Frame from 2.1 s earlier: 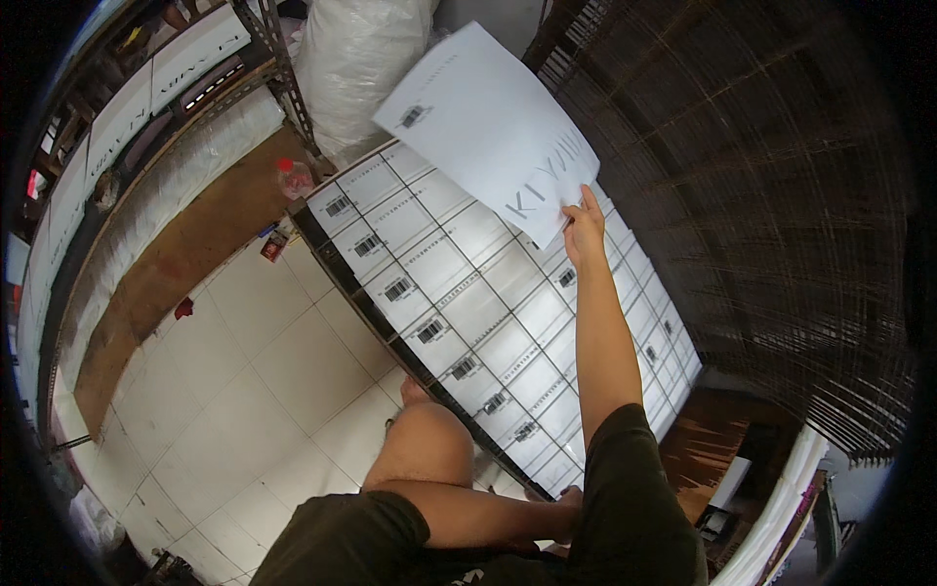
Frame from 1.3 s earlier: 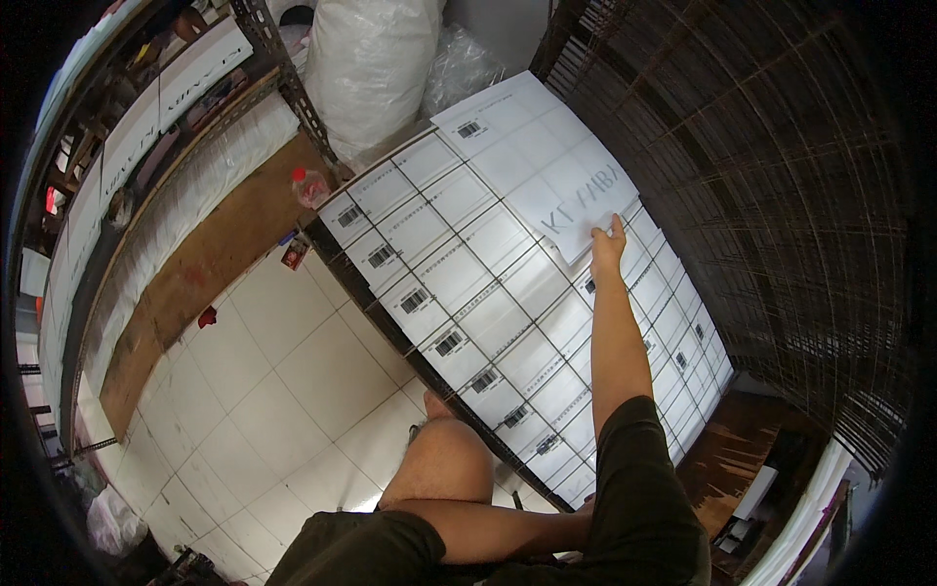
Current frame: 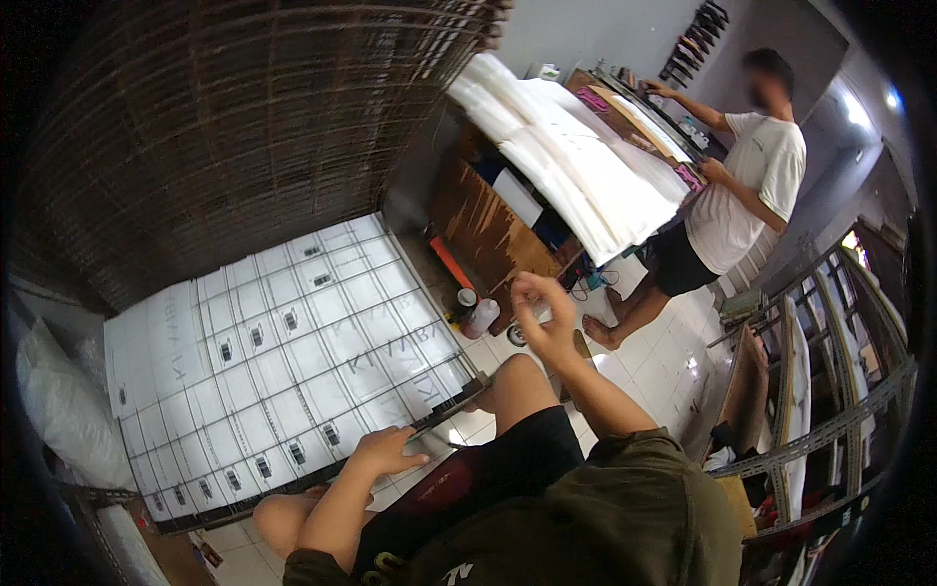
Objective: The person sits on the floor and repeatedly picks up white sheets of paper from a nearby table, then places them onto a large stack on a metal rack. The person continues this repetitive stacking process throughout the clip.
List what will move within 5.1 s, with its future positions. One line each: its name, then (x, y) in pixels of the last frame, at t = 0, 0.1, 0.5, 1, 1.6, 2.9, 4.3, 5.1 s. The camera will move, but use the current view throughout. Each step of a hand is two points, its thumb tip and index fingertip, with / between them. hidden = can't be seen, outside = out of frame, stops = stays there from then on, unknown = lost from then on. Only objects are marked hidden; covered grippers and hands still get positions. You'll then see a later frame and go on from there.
white printed sheet: hidden hidden hidden (702, 138) (702, 138) (257, 437) (173, 350) (179, 336)
left hand: (427, 460)/(411, 435) (424, 461)/(408, 434) (411, 464)/(389, 439) (403, 469)/(378, 448) (422, 474)/(404, 459) (449, 494)/(435, 473) (456, 445)/(459, 413) (455, 443)/(449, 425)
right hand: (521, 301)/(525, 277) (573, 293)/(582, 271) (525, 405)/(529, 388) (548, 387)/(548, 377) (662, 179)/(656, 181) (249, 142)/(198, 121) (229, 323)/(227, 295) (253, 325)/(245, 295)

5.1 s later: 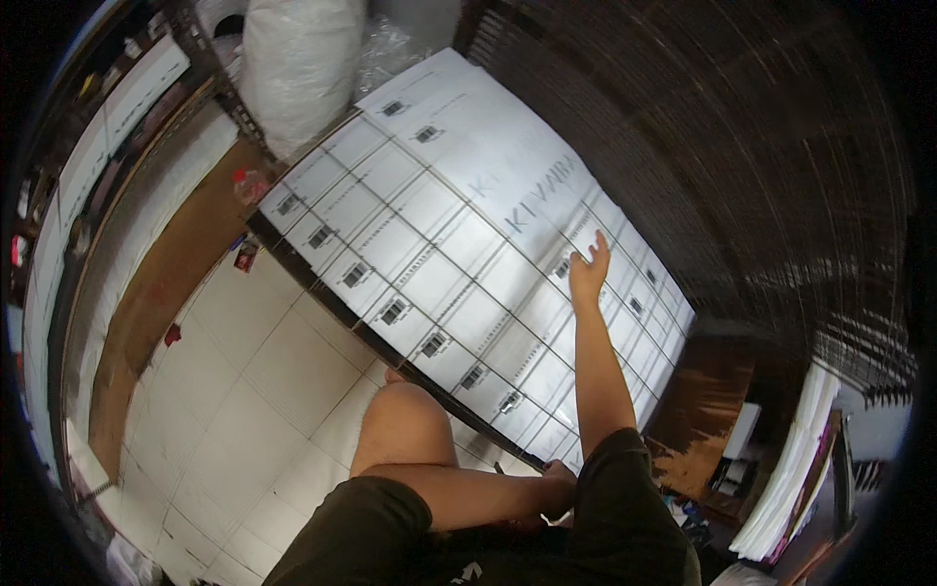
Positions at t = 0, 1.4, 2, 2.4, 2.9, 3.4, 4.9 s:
left hand: (554, 513)/(562, 496) (521, 565)/(539, 537) (499, 498)/(498, 466) (500, 486)/(504, 460) (502, 470)/(503, 448) (506, 480)/(507, 456) (533, 548)/(539, 525)
right hand: (573, 256)/(598, 232) (600, 519)/(609, 514) (603, 523)/(611, 517) (678, 574)/(679, 572) (793, 514)/(784, 506) unknown

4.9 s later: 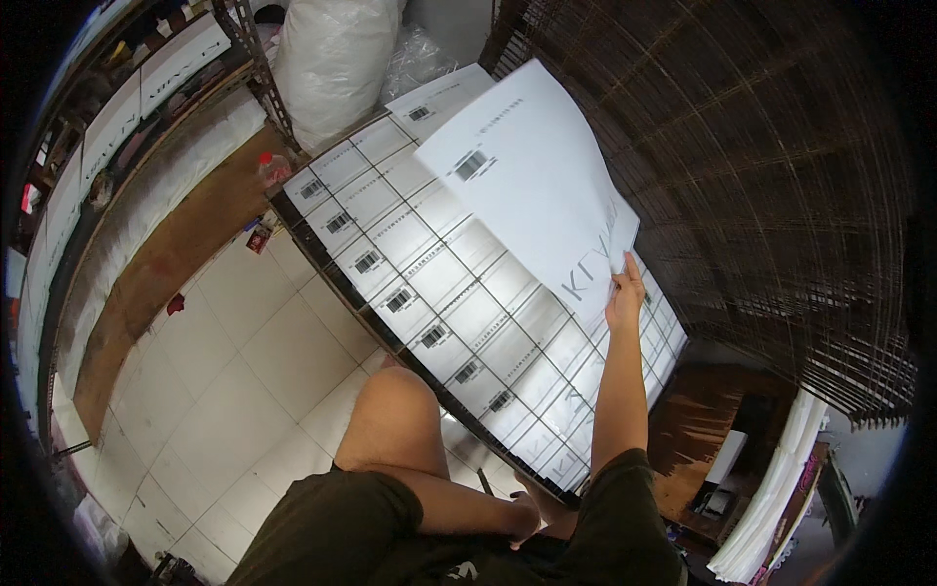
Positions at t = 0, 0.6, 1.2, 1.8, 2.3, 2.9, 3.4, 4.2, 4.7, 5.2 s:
white printed sheet: hidden hidden hidden hidden hidden (791, 552) (791, 552) (803, 516) (790, 523) (705, 403)
left hand: (509, 550)/(517, 529) (524, 546)/(530, 526) (521, 546)/(531, 527) (517, 546)/(528, 521) (501, 536)/(515, 512) (478, 498)/(493, 469) (490, 477)/(499, 454) (488, 474)/(495, 451) (490, 494)/(498, 471) (495, 523)/(497, 501)
right hand: (615, 276)/(626, 252) (596, 266)/(608, 250) (594, 266)/(610, 252) (598, 284)/(621, 270) (620, 493)/(633, 481) (585, 545)/(593, 537) (767, 574)/(767, 565) (834, 523)/(834, 526) unknown

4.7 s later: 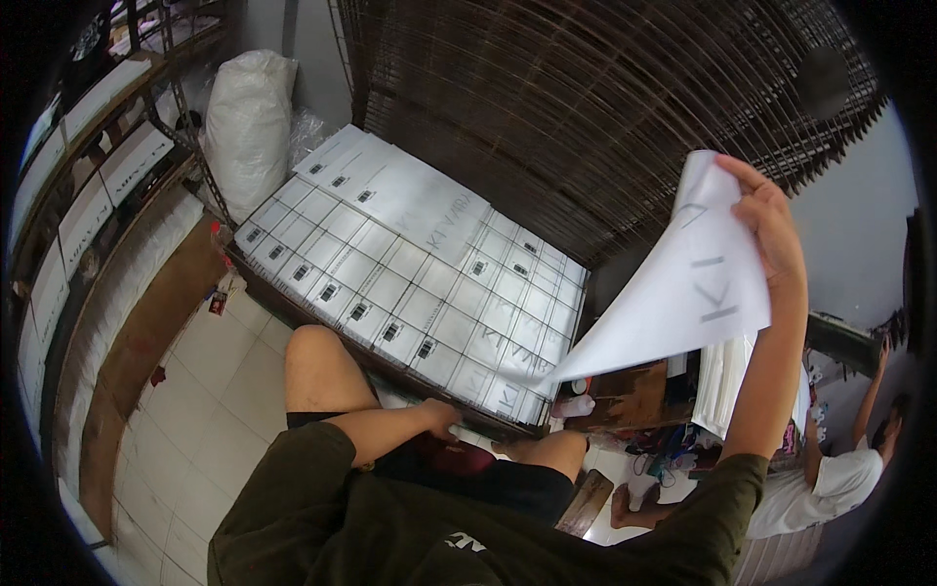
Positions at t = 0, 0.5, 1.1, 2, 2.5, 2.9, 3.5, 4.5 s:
white printed sheet: (681, 286) (472, 204) (448, 223) stops
left hand: (455, 442)/(456, 423) (467, 464)/(464, 447) (485, 461)/(483, 446) (489, 464)/(490, 446) (482, 463)/(485, 443) (465, 457)/(468, 437) (442, 445)/(445, 423) (429, 441)/(431, 415)
right hand: (738, 214)/(717, 163) (559, 204)/(519, 166) (502, 263)/(512, 246) (507, 265)/(517, 255) (548, 353)/(555, 337) (561, 477)/(577, 466) (548, 467)/(567, 459) (544, 503)/(553, 446)

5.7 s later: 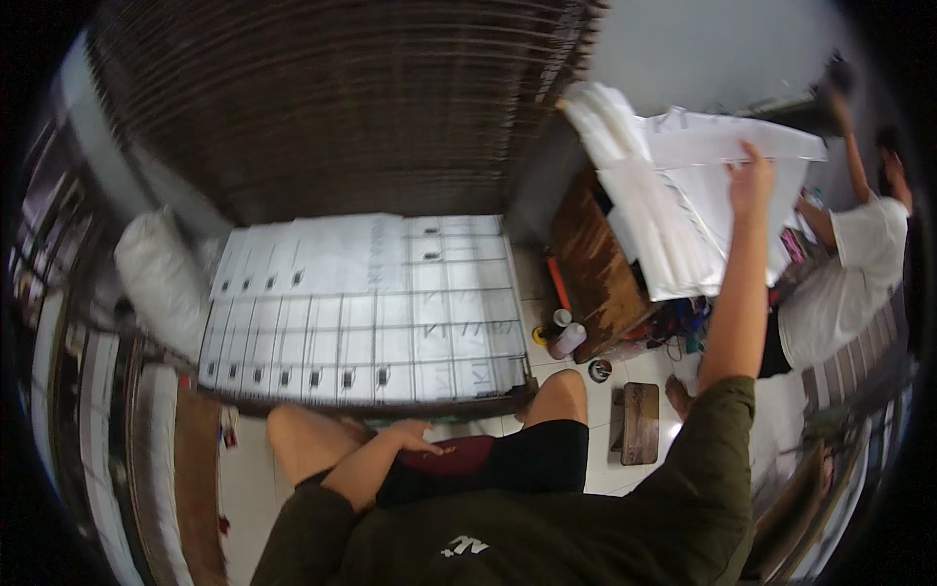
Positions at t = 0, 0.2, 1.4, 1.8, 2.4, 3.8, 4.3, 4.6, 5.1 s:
white printed sheet: (732, 168) (705, 147) (345, 249) (370, 253) (371, 256) (378, 251) stops
white printed sheet: hidden hidden hidden hidden hidden hidden (761, 181) (761, 181) (663, 163)
left hand: (441, 454)/(434, 429) (448, 454)/(442, 428) (481, 453)/(481, 432) (480, 452)/(479, 434) (481, 453)/(478, 433) (472, 458)/(478, 435) (459, 438)/(459, 413) (452, 435)/(449, 411) (458, 443)/(455, 418)
right hand: (745, 144)/(753, 137) (740, 98)/(754, 72) (443, 243)/(436, 217) (442, 261)/(442, 242) (442, 259)/(441, 236) (533, 335)/(527, 307) (744, 238)/(753, 234) (734, 209)/(733, 222) (713, 123)/(729, 96)

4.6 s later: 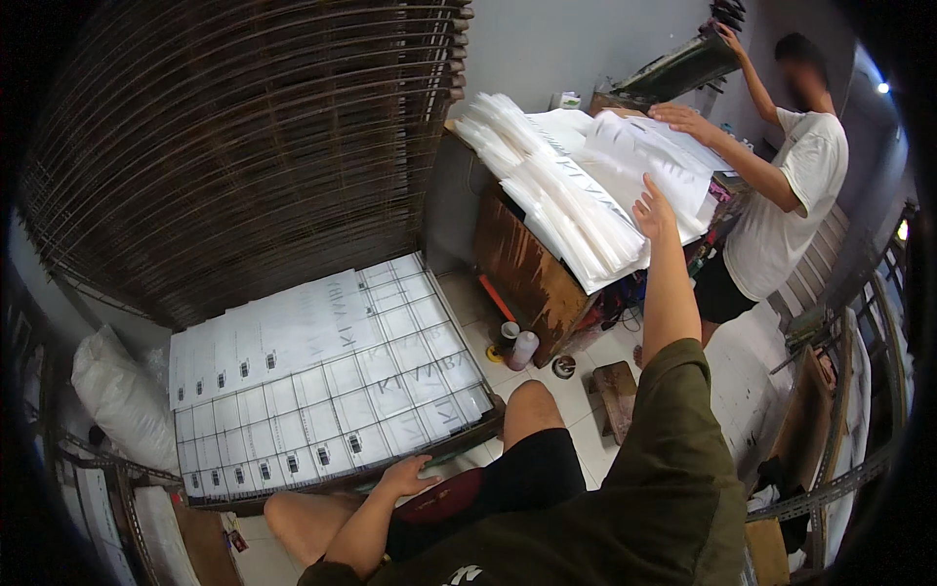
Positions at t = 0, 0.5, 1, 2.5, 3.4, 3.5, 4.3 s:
white printed sheet: (649, 158) (544, 168) (290, 372) (344, 320) stops
left hand: (440, 480)/(429, 458) (448, 485)/(437, 463) (474, 505)/(460, 481) (484, 510)/(478, 488) (482, 508)/(470, 489) (481, 508)/(469, 488) (454, 486)/(437, 466)
right hand: (643, 175)/(646, 187) (594, 103)/(605, 70) (353, 282)/(300, 264) (406, 306)/(400, 287) (444, 364)/(437, 345) (454, 368)/(447, 350) (609, 300)/(613, 275)

